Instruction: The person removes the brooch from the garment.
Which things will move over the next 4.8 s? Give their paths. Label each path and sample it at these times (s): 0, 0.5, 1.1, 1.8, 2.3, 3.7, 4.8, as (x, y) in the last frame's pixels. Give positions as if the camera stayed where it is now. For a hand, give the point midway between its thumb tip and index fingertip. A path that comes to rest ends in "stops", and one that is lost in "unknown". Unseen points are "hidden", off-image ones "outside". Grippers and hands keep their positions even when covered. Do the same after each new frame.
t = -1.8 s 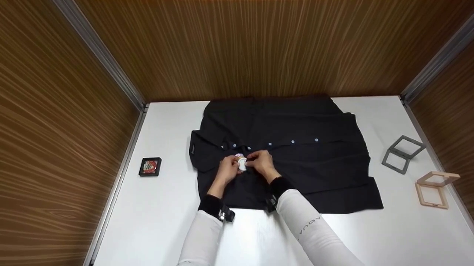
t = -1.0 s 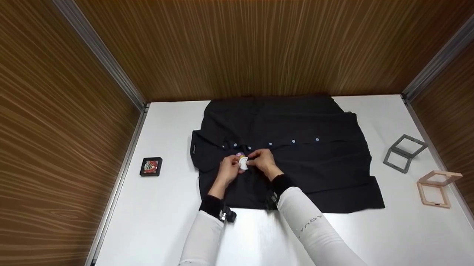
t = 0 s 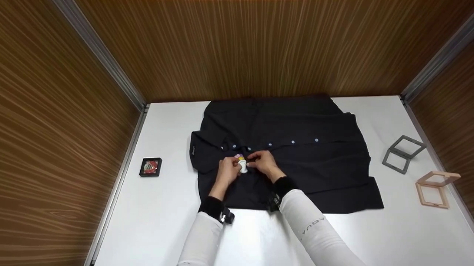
green round brooch: (242, 166) (237, 169) (224, 168) (227, 165) (235, 158) (247, 157) (248, 158)
left hand: (244, 162) (236, 164) (224, 165) (227, 161) (235, 155) (247, 154) (248, 155)

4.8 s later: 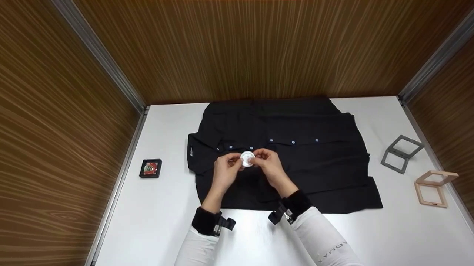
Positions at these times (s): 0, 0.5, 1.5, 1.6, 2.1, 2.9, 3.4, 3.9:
green round brooch: (247, 159) (248, 160) (249, 162) (249, 162) (252, 162) (254, 168) (260, 169) (287, 162)
left hand: (247, 156) (248, 157) (248, 159) (249, 159) (251, 161) (257, 167) (260, 168) (251, 169)
right hand: (255, 156) (255, 157) (256, 160) (256, 159) (260, 158) (263, 165) (270, 167) (296, 161)

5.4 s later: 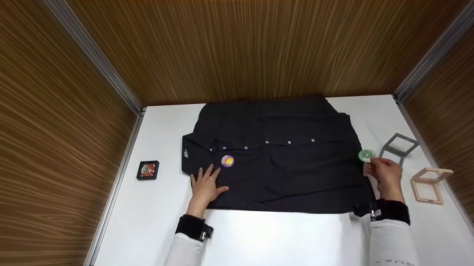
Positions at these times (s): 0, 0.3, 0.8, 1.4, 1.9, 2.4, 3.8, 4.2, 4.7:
green round brooch: (367, 156) (384, 156) (393, 155) (394, 155) (394, 155) (389, 153) stops
right hand: (375, 156) (389, 157) (398, 157) (410, 162) (411, 163) (411, 164) (402, 134) (399, 140) (394, 147)

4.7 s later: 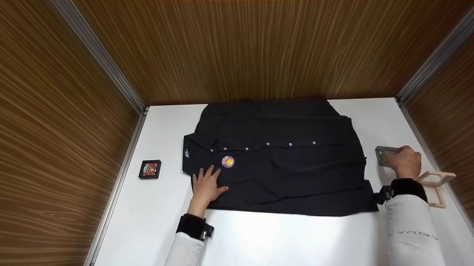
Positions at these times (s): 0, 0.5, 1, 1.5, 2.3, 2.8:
right hand: (394, 150) (396, 155) (394, 162) (393, 163) unknown

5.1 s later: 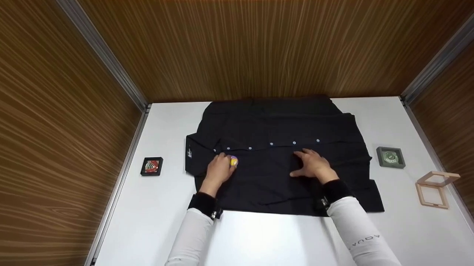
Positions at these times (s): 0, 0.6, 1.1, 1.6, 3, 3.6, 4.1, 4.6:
purple and yellow round brooch: (233, 161) (233, 161) (233, 160) hidden (225, 154) (225, 155) (225, 157) (226, 159)
left hand: (236, 161) (236, 161) (236, 161) (238, 157) (232, 154) (227, 152) (227, 153) (227, 157)
right hand: (297, 161) (278, 156) (266, 159) (253, 161) (247, 163) (247, 166) (245, 164) (235, 154)

